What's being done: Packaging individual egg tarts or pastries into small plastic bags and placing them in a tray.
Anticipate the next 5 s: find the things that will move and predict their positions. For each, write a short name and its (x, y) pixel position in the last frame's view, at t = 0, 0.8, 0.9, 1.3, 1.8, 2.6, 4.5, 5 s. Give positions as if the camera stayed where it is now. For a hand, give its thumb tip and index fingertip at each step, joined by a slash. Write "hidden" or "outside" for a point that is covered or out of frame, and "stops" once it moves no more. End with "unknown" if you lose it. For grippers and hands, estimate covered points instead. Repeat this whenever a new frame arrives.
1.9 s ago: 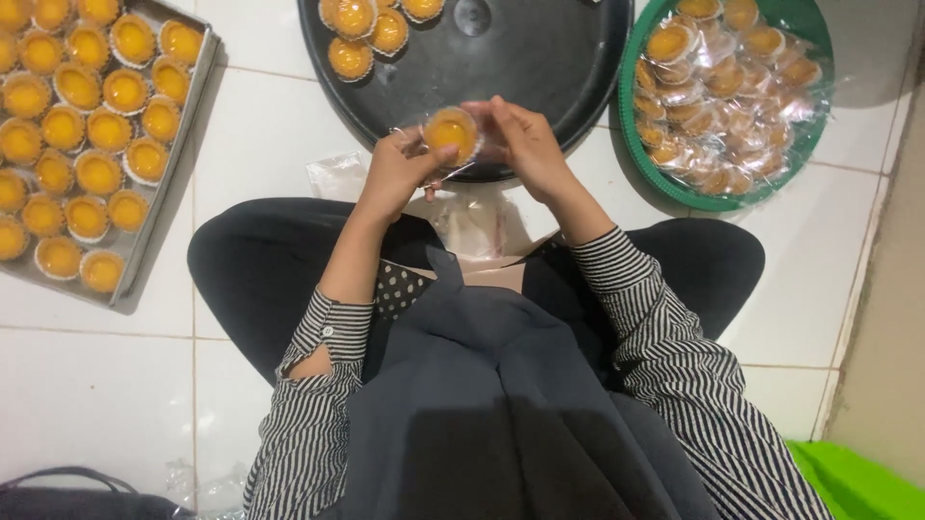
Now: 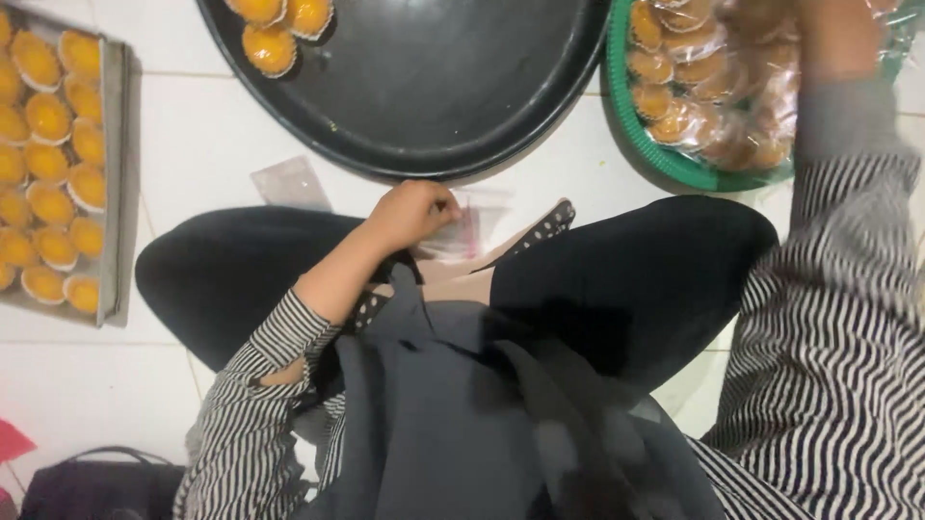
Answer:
egg tart: (260, 6) (260, 6) (260, 6) (260, 6) (260, 6) (318, 113) hidden hidden
small clear plastic bag: (462, 224) (415, 180) (407, 173) (388, 184) (202, 154) (265, 144) hidden hidden
left hand: (452, 217)/(451, 215) (405, 194)/(392, 184) (399, 187)/(387, 181) (381, 172)/(370, 182) (172, 157)/(181, 188) (216, 142)/(220, 170) (440, 205)/(444, 197) (457, 231)/(443, 192)
right hand: (682, 31)/(652, 27) (419, 182)/(431, 176) (417, 174)/(419, 171) (398, 166)/(393, 159) (278, 47)/(274, 4) (331, 120)/(306, 71) unknown

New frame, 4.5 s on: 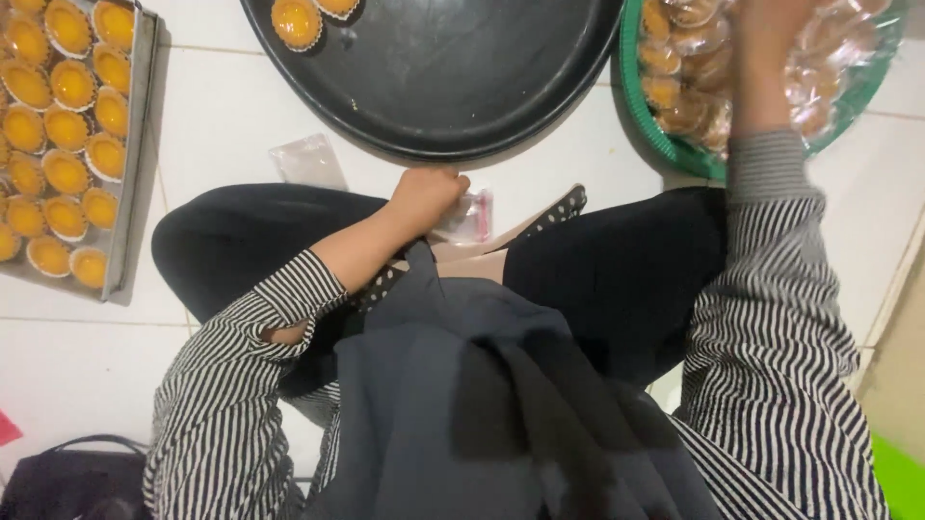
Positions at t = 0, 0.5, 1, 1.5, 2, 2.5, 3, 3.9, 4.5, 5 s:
small clear plastic bag: (465, 214) (475, 204) (478, 196) (454, 180) (451, 143) (456, 153) (457, 156) (451, 159) (334, 83) (321, 43)
left hand: (452, 199)/(456, 192) (472, 221)/(459, 183) (463, 203)/(457, 197) (441, 179)/(432, 182) (435, 168)/(422, 161) (439, 168)/(426, 162) (436, 164)/(424, 167) (439, 168)/(434, 166) (303, 88)/(308, 103) (301, 55)/(311, 75)

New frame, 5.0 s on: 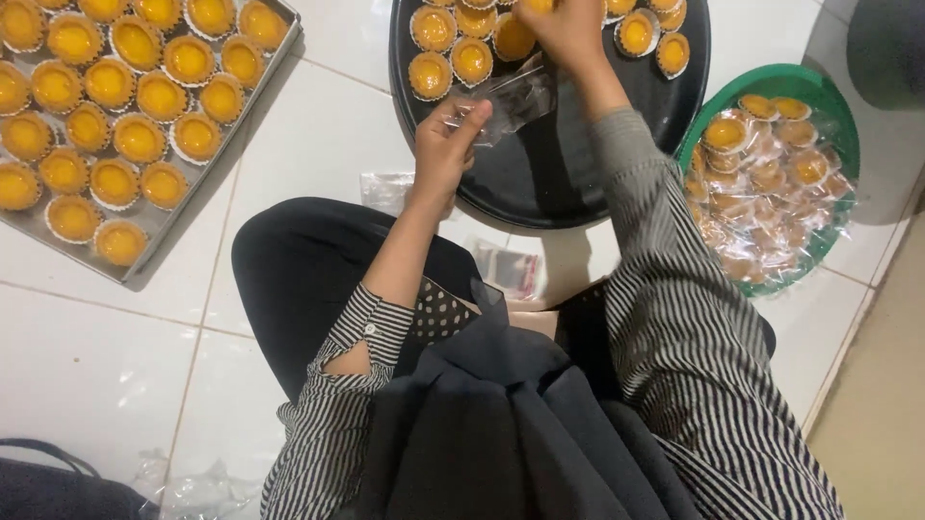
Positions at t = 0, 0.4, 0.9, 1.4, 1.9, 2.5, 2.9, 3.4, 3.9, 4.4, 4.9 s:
egg tart: (538, 6) (560, 137) (557, 185) (533, 204) (531, 204) (763, 135) hidden hidden hidden hidden hidden
small clear plastic bag: (506, 101) (511, 147) (527, 191) (536, 204) (537, 203) (773, 144) hidden hidden hidden hidden hidden
small clear plastic bag: hidden hidden hidden hidden hidden (522, 277) (518, 270) (567, 256) (562, 243) (557, 240) (573, 227)
left hand: (487, 105)/(481, 122) (511, 145)/(502, 150) (523, 178)/(512, 193) (534, 189)/(519, 206) (512, 178)/(520, 197) (510, 264)/(512, 238) (491, 251)/(493, 246) (544, 253)/(546, 251) (546, 246)/(542, 234) (547, 235)/(538, 228) (551, 230)/(540, 230)
right hand: (520, 9)/outside (581, 148)/(559, 111) (580, 194)/(568, 160) (554, 207)/(545, 183) (579, 182)/(561, 179) (759, 163)/(715, 159) (699, 170)/(690, 151) (563, 263)/(571, 252) (553, 251)/(567, 250) (568, 240)/(562, 230) (580, 225)/(567, 220)

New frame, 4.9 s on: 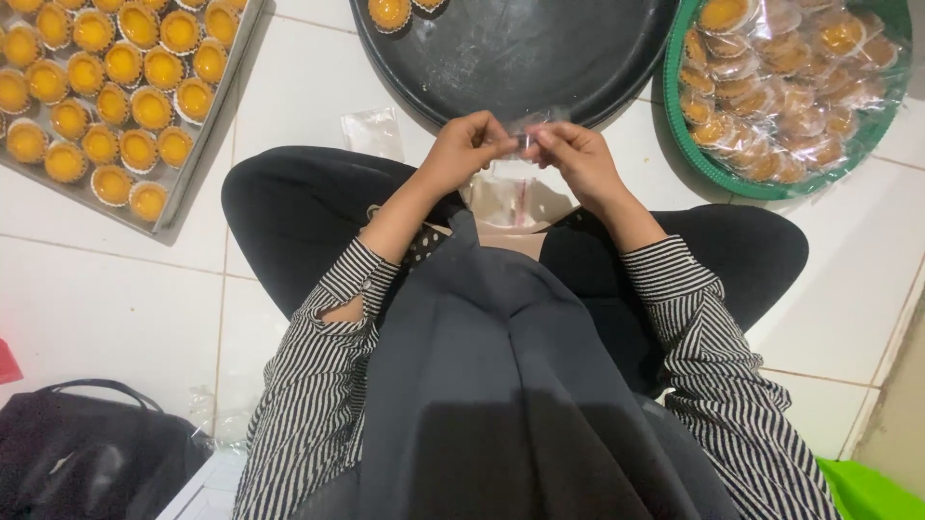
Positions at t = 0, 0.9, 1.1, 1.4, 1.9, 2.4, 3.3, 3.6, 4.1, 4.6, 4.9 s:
egg tart: (428, 3) (437, 17) (477, 50) (505, 85) (480, 125) (493, 122) (611, 49) stops
small clear plastic bag: (532, 131) (382, 35) (435, 71) (454, 94) (474, 128) (496, 120) (620, 50) stops
small clear plastic bag: hidden hidden hidden hidden hidden hidden (520, 166) (512, 150) (509, 138) (506, 133) (497, 130)
left hand: (512, 140)/(503, 143) (368, 41)/(363, 55) (415, 69)/(407, 82) (442, 92)/(430, 107) (456, 107)/(459, 120) (461, 99)/(483, 111) (490, 175)/(496, 172) (511, 169)/(498, 149) (498, 136)/(488, 135) (501, 132)/(492, 134) (499, 127)/(490, 132)
right hand: (543, 131)/(531, 130) (425, 37)/outside (463, 68)/(469, 37) (524, 75)/(504, 53) (496, 104)/(486, 92) (519, 77)/(512, 85) (526, 161)/(542, 155) (526, 144)/(527, 139) (522, 127)/(517, 128) (518, 131)/(515, 133) (514, 128)/(508, 127)

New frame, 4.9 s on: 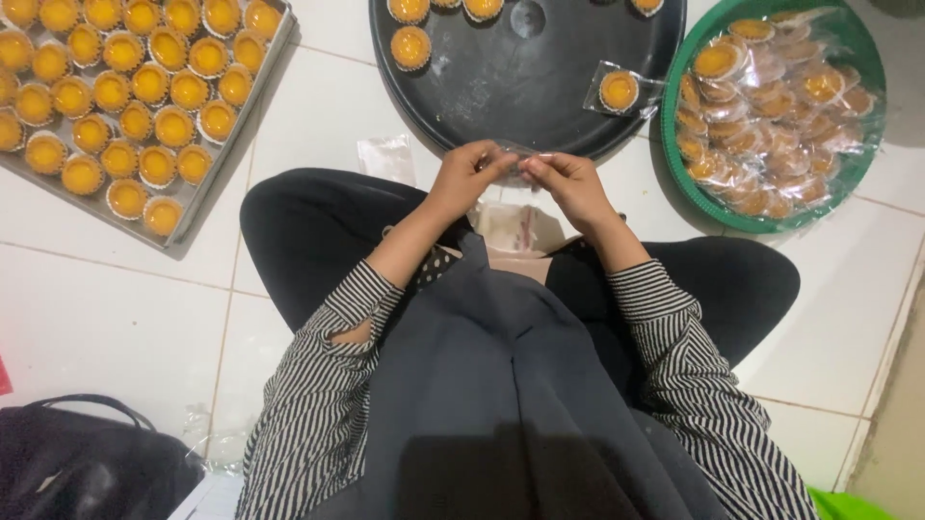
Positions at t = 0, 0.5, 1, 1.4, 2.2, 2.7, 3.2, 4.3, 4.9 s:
egg tart: hidden outside outside (496, 83) (481, 117) (464, 133) (531, 99) (586, 106) (586, 106)
small clear plastic bag: (513, 162) (406, 60) (420, 34) (459, 94) (475, 124) (471, 134) (542, 100) (590, 108) (590, 108)
small clear plastic bag: hidden hidden hidden hidden hidden hidden hidden (514, 211) (516, 177)
left hand: (516, 159)/(506, 164) (373, 66)/(386, 85) (392, 44)/(402, 61) (446, 85)/(443, 102) (464, 105)/(462, 120) (452, 99)/(465, 118) (488, 148)/(484, 161) (499, 211)/(496, 202) (504, 180)/(492, 178)
right hand: (529, 160)/(523, 160) outside outside (526, 80)/(504, 57) (504, 107)/(487, 90) (492, 110)/(486, 112) (584, 78)/(572, 82) (526, 212)/(533, 203) (528, 185)/(529, 182)

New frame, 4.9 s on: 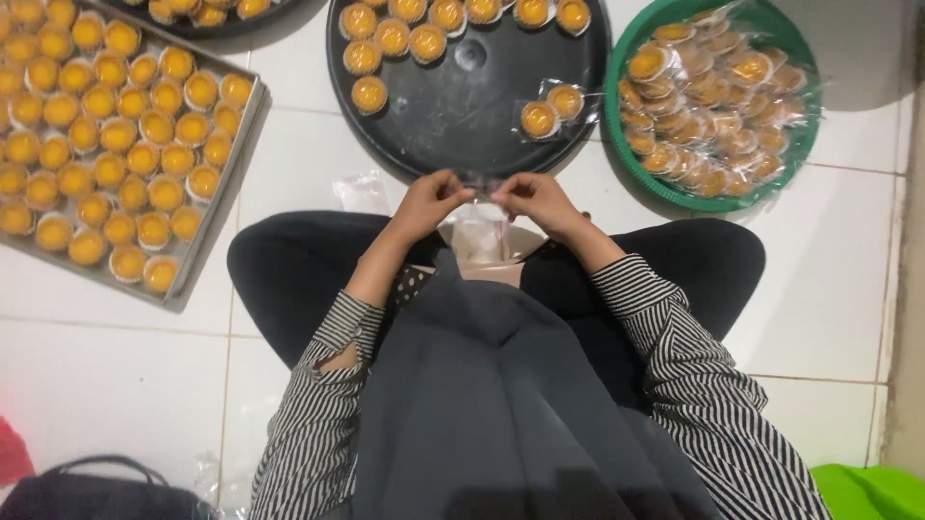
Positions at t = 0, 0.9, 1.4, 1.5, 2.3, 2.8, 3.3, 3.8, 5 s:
egg tart: (369, 95) (369, 95) (369, 95) (369, 95) (369, 95) (369, 95) (369, 95) (369, 95) (431, 129)
small clear plastic bag: (483, 192) (477, 172) (473, 164) (475, 173) (468, 181) (470, 180) (480, 179) (470, 176) (390, 129)
left hand: (472, 196)/(462, 197) (471, 182)/(461, 183) (468, 177)/(457, 181) (469, 177)/(464, 174) (473, 181)/(462, 171) (470, 186)/(456, 173) (472, 186)/(463, 178) (469, 183)/(455, 187) (375, 129)/(365, 156)
right hand: (494, 197)/(495, 194) (489, 172)/(481, 175) (486, 174)/(491, 174) (487, 171)/(485, 172) (486, 176)/(482, 178) (484, 180)/(484, 177) (485, 176)/(478, 171) (475, 182)/(471, 176) (444, 116)/(427, 104)

